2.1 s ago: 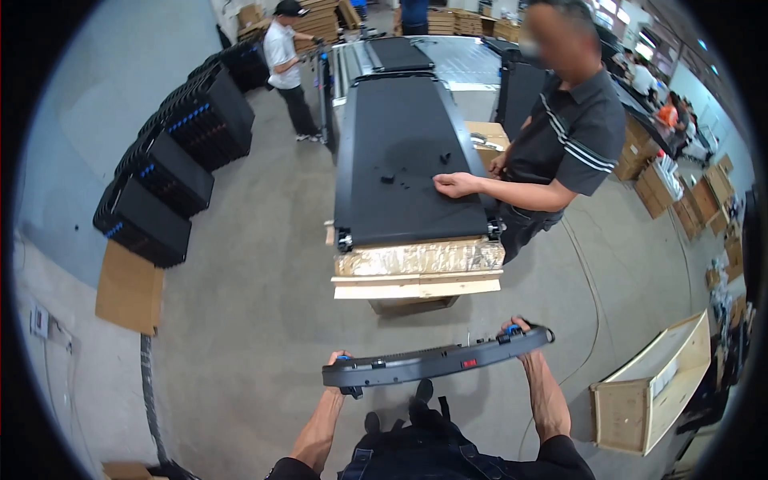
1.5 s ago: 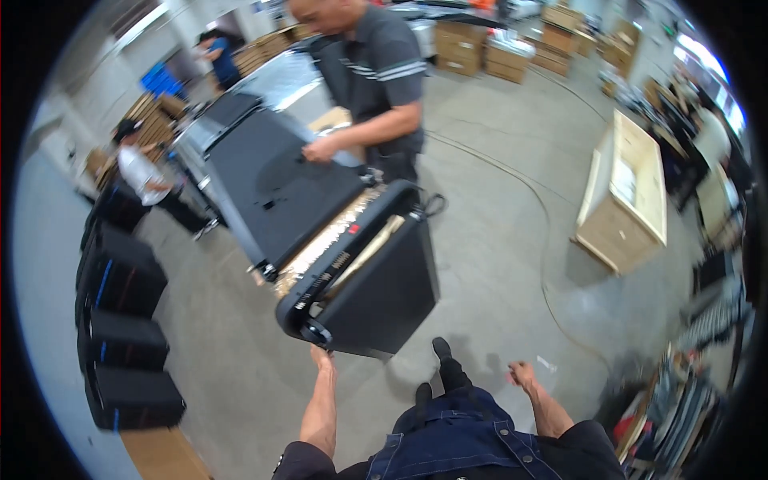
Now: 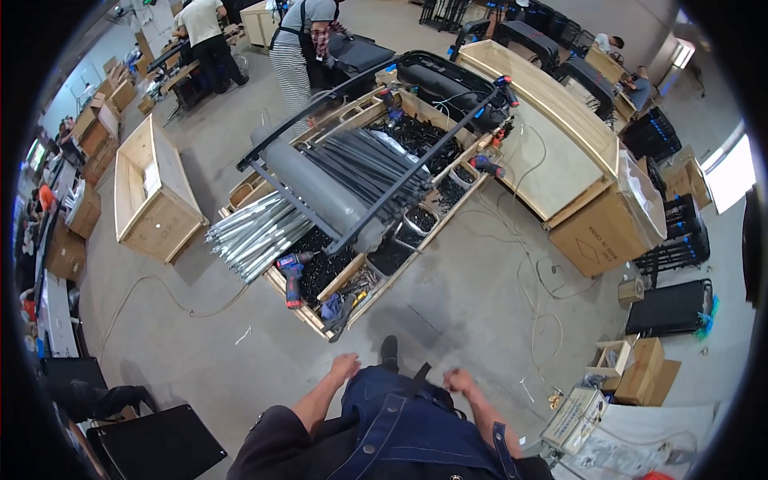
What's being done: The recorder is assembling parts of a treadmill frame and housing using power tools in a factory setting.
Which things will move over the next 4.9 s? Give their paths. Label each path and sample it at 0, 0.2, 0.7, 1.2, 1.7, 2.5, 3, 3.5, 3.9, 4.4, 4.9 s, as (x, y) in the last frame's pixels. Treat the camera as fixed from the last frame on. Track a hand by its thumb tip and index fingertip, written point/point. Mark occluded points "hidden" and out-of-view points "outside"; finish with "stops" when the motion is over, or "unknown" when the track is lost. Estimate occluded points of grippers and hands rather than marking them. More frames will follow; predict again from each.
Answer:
dark metal support bar: hidden hidden hidden (387, 166) (476, 216) (443, 147) (392, 113) (366, 113) (392, 154) hidden hidden
treadmill deck with black belt: (354, 54) (354, 54) (354, 54) (354, 54) (354, 54) (354, 54) (345, 153) (334, 127) (359, 132) (365, 140) (348, 147)
left hand: (351, 363)/(350, 366) (360, 321)/(363, 324) (426, 392)/(426, 396) (421, 331)/(421, 334) (410, 218)/(418, 209) (365, 133)/(366, 136) (338, 96)/(336, 104) (336, 87)/(339, 89) (366, 125)/(371, 126) (381, 143)/(383, 144) (378, 154)/(382, 151)
right hand: (438, 373)/(438, 378) (445, 276)/(446, 282) (402, 192)/(403, 189) (397, 182)/(400, 179) (536, 217)/(535, 229) (508, 156)/(499, 161) (407, 122)/(397, 119) (384, 134)/(376, 126) (385, 142)/(377, 143) (389, 154)/(386, 158) (458, 92)/(448, 92)

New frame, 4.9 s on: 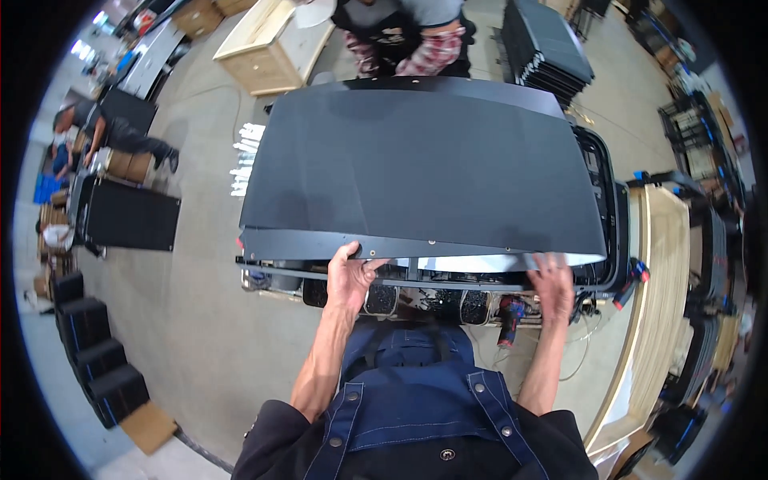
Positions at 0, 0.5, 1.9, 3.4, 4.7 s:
treadmill deck with black belt: (420, 170) (409, 194) (423, 187) (411, 192) (411, 192)
black pneumatic screwdriver: hidden hidden hidden (587, 313) (499, 332)
left hand: (353, 241)/(372, 238) (296, 245)/(301, 248) (291, 271)/(304, 258) (399, 356)/(393, 359) (398, 331)/(407, 323)
right hand: (556, 264)/(556, 245) (592, 262)/(584, 266) (581, 271)/(575, 278) (582, 311)/(582, 312) (510, 331)/(522, 287)

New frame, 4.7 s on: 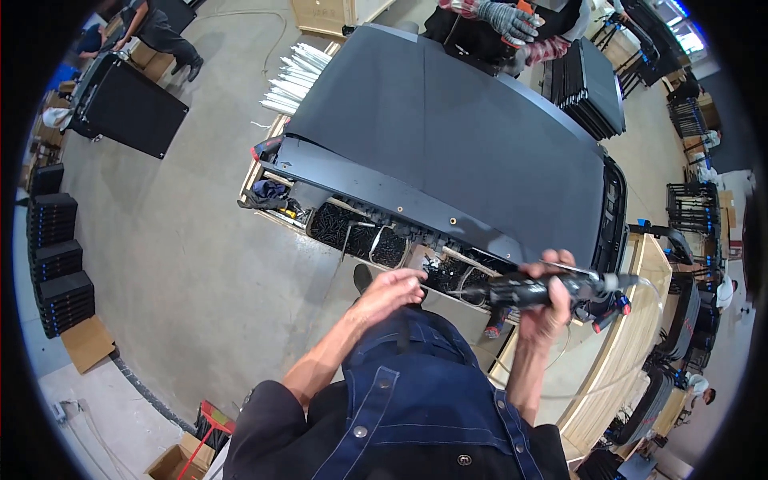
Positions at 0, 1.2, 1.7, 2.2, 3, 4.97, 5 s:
black pneumatic screwdriver: (540, 289) (534, 228) (483, 195) (507, 204) (504, 211) stops
L-shaped metal socket wrench: (348, 236) (348, 236) (348, 236) (348, 236) hidden (458, 314) (461, 314)
left hand: (413, 279)/(422, 275) (450, 217)/(466, 227) (487, 249)/(472, 237) (492, 247)/(475, 229) (322, 178)/(347, 172) (469, 299)/(459, 288) (471, 299)/(461, 288)
right hand: (557, 286)/(566, 252) (495, 219)/(517, 192) (457, 216)/(452, 189) (468, 210)/(471, 176) (480, 218)/(496, 186) (483, 296)/(471, 289) (485, 295)/(473, 288)

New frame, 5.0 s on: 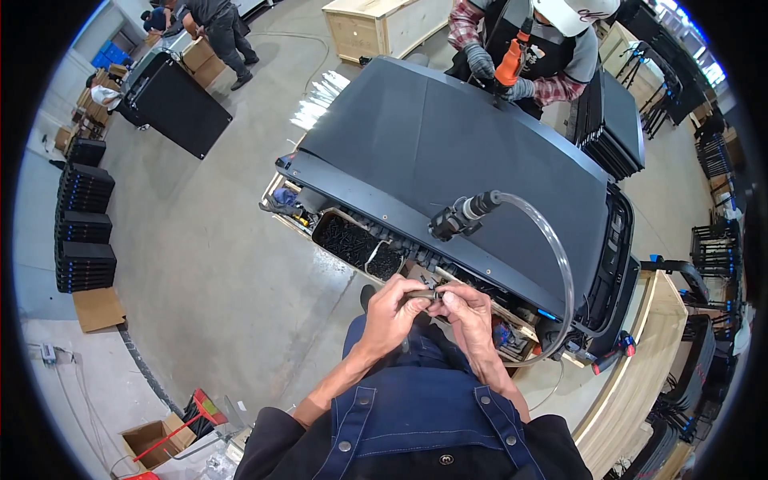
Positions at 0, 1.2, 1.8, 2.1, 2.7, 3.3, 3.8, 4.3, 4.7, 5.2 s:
black pneumatic screwdriver: (462, 216) (462, 216) (451, 196) (447, 199) (451, 209) (474, 210) (520, 266) (579, 423) (571, 376) (569, 368)
L-shaped metal socket wrench: (410, 306) (392, 298) hidden hidden hidden (385, 263) (350, 240) stops
left hand: (430, 300)/(423, 289) (419, 271)/(418, 277) (442, 244)/(442, 247) (444, 250)/(444, 249) (444, 241)/(442, 231) (393, 268)/(398, 265) (417, 245)/(425, 249) (408, 231)/(418, 233) (383, 301)/(384, 307) (399, 302)/(394, 303)
right hand: (446, 299)/(436, 292) (462, 265)/(476, 249) (436, 226)/(455, 185) (438, 223)/(455, 191) (443, 231)/(459, 198) (452, 208)/(477, 186) (511, 257)/(545, 247) (578, 413)/(576, 419) (559, 367)/(566, 369) (559, 390)/(551, 389)

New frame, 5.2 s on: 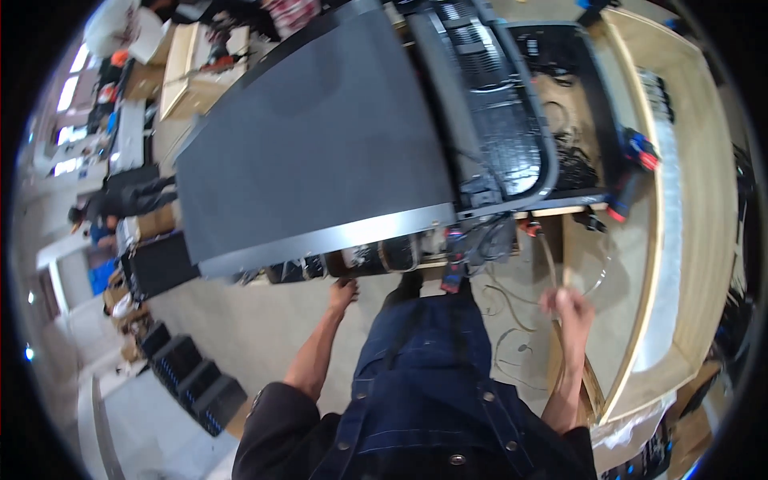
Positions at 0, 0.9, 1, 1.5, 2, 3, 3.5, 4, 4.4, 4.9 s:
orange pneumatic screwdriver: (530, 227) (548, 238) (560, 243) (567, 380) (455, 454) (390, 378) (464, 351) (499, 359) (503, 346) (426, 292)
small black screws: hidden hidden (363, 259) (342, 265) (350, 255) (375, 317) (404, 304) (420, 297) (427, 285) (449, 227)
left hand: (352, 281)/(353, 283) (371, 265)/(366, 251) (368, 263)/(368, 254) (335, 260)/(339, 262) (341, 252)/(350, 250) (357, 312)/(382, 304) (398, 310)/(413, 303) (405, 295)/(421, 292) (421, 287)/(433, 280) (441, 211)/(453, 227)
right hand: (554, 285)/(548, 283) (549, 263)/(554, 254) (544, 239)/(549, 232) (598, 399)/(599, 358) (472, 455)/(511, 432) (390, 366)/(406, 327) (462, 336)/(484, 287) (502, 339)/(532, 292) (513, 328)/(549, 283) (410, 266)/(424, 237)

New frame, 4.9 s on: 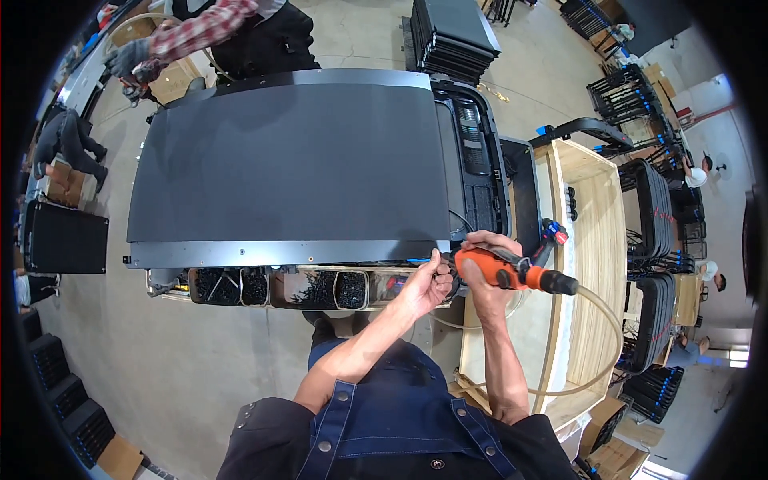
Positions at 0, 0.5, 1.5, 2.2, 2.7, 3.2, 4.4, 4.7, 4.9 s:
orange pneumatic screwdriver: (494, 269) (473, 256) (477, 258) (485, 290) (386, 289) (309, 268) (341, 283) (253, 280) (194, 274)
small black screws: (439, 262) (424, 299) (414, 292) (384, 296) (334, 273) (333, 293) (277, 297) (236, 276) (219, 265)
left hand: (435, 249)/(442, 262) (417, 289)/(426, 290) (409, 288)/(418, 288) (375, 296)/(385, 292) (326, 265)/(337, 268) (324, 294)/(340, 287) (269, 296)/(277, 291) (231, 275)/(243, 275) (214, 261)/(226, 263)
right hand: (466, 262)/(488, 240) (442, 254)/(448, 234) (454, 259)/(477, 232) (486, 291)/(499, 259) (365, 292)/(394, 261) (291, 263)/(293, 244) (333, 279)/(354, 247) (239, 280)/(259, 246) (182, 278)/(192, 247)

